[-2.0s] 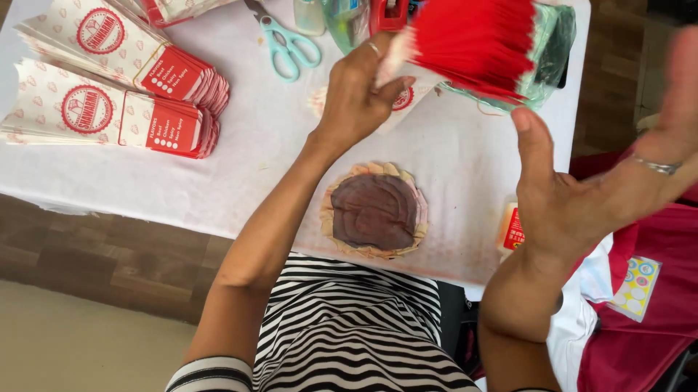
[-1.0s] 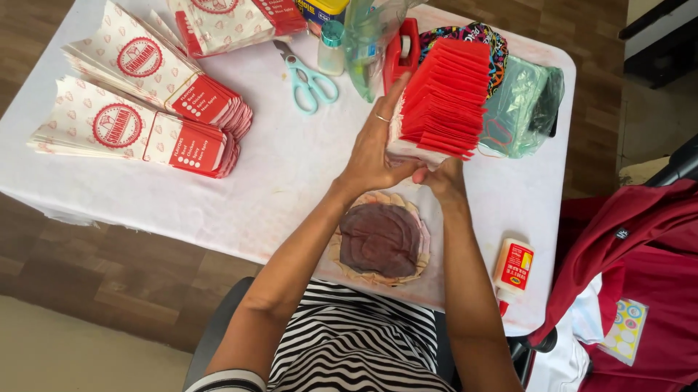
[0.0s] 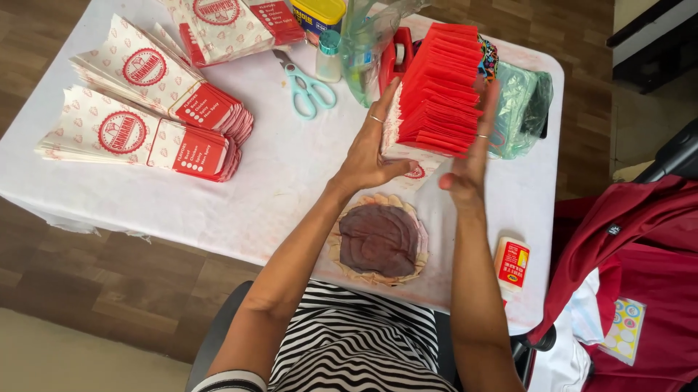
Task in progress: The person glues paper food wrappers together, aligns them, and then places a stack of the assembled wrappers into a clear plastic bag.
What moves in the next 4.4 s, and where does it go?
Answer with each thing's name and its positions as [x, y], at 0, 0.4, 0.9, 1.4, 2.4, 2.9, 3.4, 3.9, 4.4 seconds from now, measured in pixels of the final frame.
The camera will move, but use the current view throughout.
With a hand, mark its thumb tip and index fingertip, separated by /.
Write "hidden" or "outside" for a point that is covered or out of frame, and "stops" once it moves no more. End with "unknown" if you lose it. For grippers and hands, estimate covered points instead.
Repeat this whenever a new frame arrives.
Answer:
right hand: [435, 194]/[493, 77] [433, 193]/[512, 66] [465, 105]/[466, 102] [469, 101]/[456, 106] [446, 142]/[448, 72] [468, 75]/[465, 67] [443, 132]/[448, 49] [488, 86]/[493, 2] [509, 154]/[507, 65]

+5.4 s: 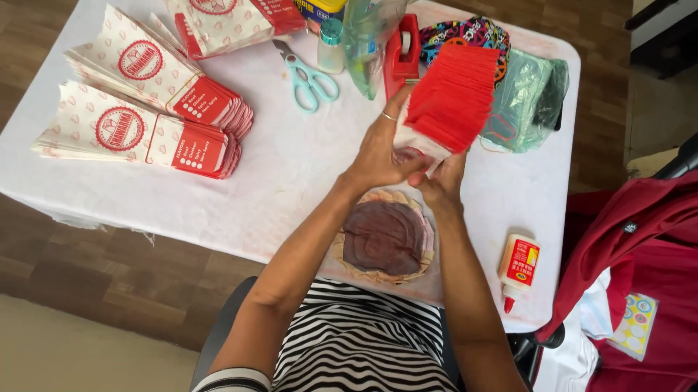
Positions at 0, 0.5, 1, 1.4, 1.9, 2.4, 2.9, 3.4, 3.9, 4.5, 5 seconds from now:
stack of red and white paper wrappers: [445, 111] [447, 113] [447, 116] [463, 119] [436, 149] [426, 158] [445, 145] [442, 146] [436, 143] [451, 145] [416, 105]
left hand: [432, 160]/[416, 82] [427, 163]/[415, 85] [437, 151]/[406, 79] [427, 164]/[429, 124] [418, 163]/[412, 149] [410, 157]/[387, 124] [438, 168]/[436, 146] [435, 169]/[430, 142] [434, 162]/[425, 142] [400, 139]/[399, 135] [395, 126]/[384, 104]
right hand: [408, 179]/[457, 103] [412, 164]/[462, 116] [437, 142]/[435, 131] [455, 139]/[479, 118] [440, 159]/[455, 148] [429, 158]/[443, 152] [436, 171]/[445, 148] [437, 178]/[448, 148] [441, 163]/[447, 141] [489, 167]/[503, 132] [425, 138]/[475, 82]

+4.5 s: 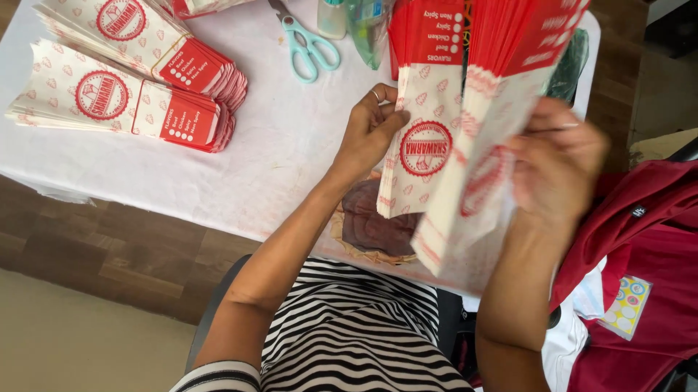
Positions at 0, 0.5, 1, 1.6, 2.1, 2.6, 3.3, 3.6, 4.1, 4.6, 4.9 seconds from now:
stack of red and white paper wrappers: [464, 120] [430, 73] [417, 64] [418, 58] [372, 98] [397, 139] [429, 127] [414, 130] [408, 140] stops
left hand: [408, 112]/[407, 107] [404, 96]/[393, 71] [400, 115]/[388, 43] [404, 104]/[391, 45] [352, 66]/outside [340, 165]/[310, 67] [295, 103]/[315, 106] [326, 97]/[330, 115] [347, 140]/[340, 112] [331, 140]/[333, 136] [332, 140]/[339, 130]
right hand: [505, 144]/[523, 106] [437, 110]/[498, 48] [400, 132]/[416, 71] [419, 90]/[422, 73] [398, 108]/[407, 99] [415, 135]/[426, 140] [428, 136]/[423, 139] [402, 134]/[403, 136] [391, 166]/[399, 150] [386, 158]/[401, 152] [390, 160]/[400, 153]

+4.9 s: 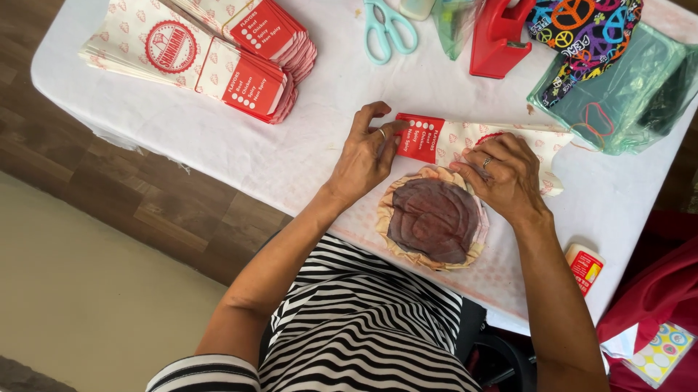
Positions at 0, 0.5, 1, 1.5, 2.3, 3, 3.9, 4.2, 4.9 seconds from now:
stack of red and white paper wrappers: [476, 147] [475, 143] [473, 143] [471, 147] [479, 152] [612, 80] [536, 107] [540, 124] [519, 140]
left hand: [396, 134]/[405, 124] [393, 154]/[406, 113] [403, 136]/[406, 122] [410, 165]/[392, 83] [429, 149]/[428, 129] [543, 122]/outside [511, 128]/[529, 49] [508, 144]/[545, 64] [573, 123]/[586, 68]
right hand: [452, 164]/[464, 158] [455, 163]/[463, 153] [454, 167]/[460, 153] [451, 178]/[461, 156] [454, 181]/[467, 153] [571, 115]/[613, 96] [548, 158]/[633, 33] [565, 118]/[607, 76] [571, 122]/[611, 86]

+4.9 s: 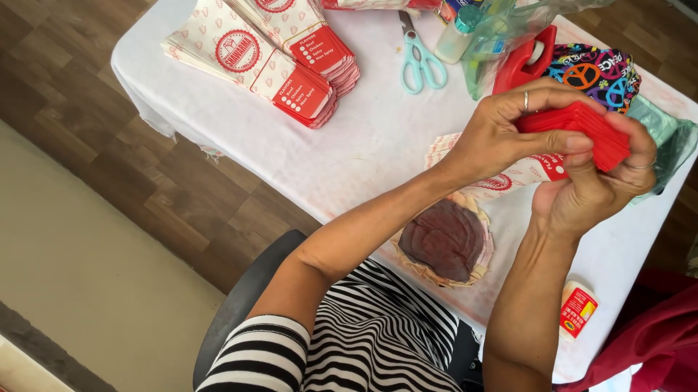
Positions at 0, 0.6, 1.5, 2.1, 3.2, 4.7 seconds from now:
stack of red and white paper wrappers: [534, 158] [537, 143] [520, 118] [470, 162] [179, 110] [162, 91]
plastic-wrapped packs of wrappers: [376, 4] [376, 4] [376, 4] [376, 4] outside [278, 20]
left hand: [581, 145]/[594, 103] [491, 180]/[498, 85] [500, 154]/[509, 116] [464, 186]/[467, 170] [148, 107]/[125, 106] [135, 89]/[110, 92]
right hand: [579, 146]/[613, 123] [529, 143]/[558, 134] [510, 158]/[524, 144] [477, 192]/[479, 175] outside outside

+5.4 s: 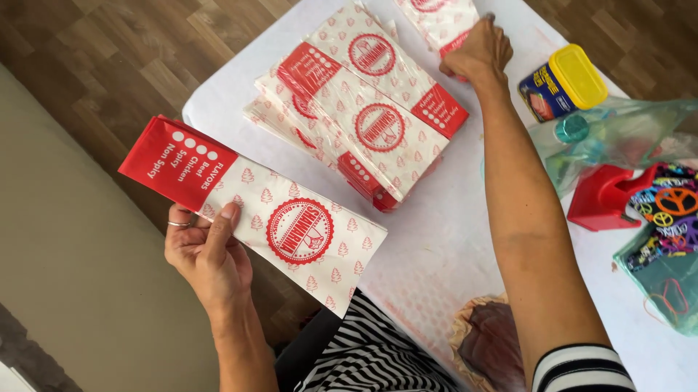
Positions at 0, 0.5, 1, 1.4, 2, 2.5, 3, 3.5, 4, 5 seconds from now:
stack of red and white paper wrappers: [260, 207] [315, 217] [514, 294] [606, 325] [626, 380] outside outside [661, 360] [609, 324] [609, 319]
clear plastic bag with wrappers: [447, 22] [566, 202] [660, 366] [660, 366] [660, 366] [660, 366] [660, 366] [674, 376] [612, 330] [619, 326]
left hand: [230, 206]/[205, 197] [303, 221]/[272, 192] [499, 266]/[482, 236] [594, 299]/[582, 279] [590, 291]/[566, 242] [599, 314]/[598, 298] [585, 289]/[581, 268] [564, 254]/[579, 264] [532, 243]/[553, 221] [551, 218]/[558, 221]
right hand: [447, 74]/[484, 29] [576, 296]/[602, 227] [678, 327]/[639, 285] outside/[628, 342] outside outside outside outside [645, 372]/[663, 365] [683, 377]/[695, 378]

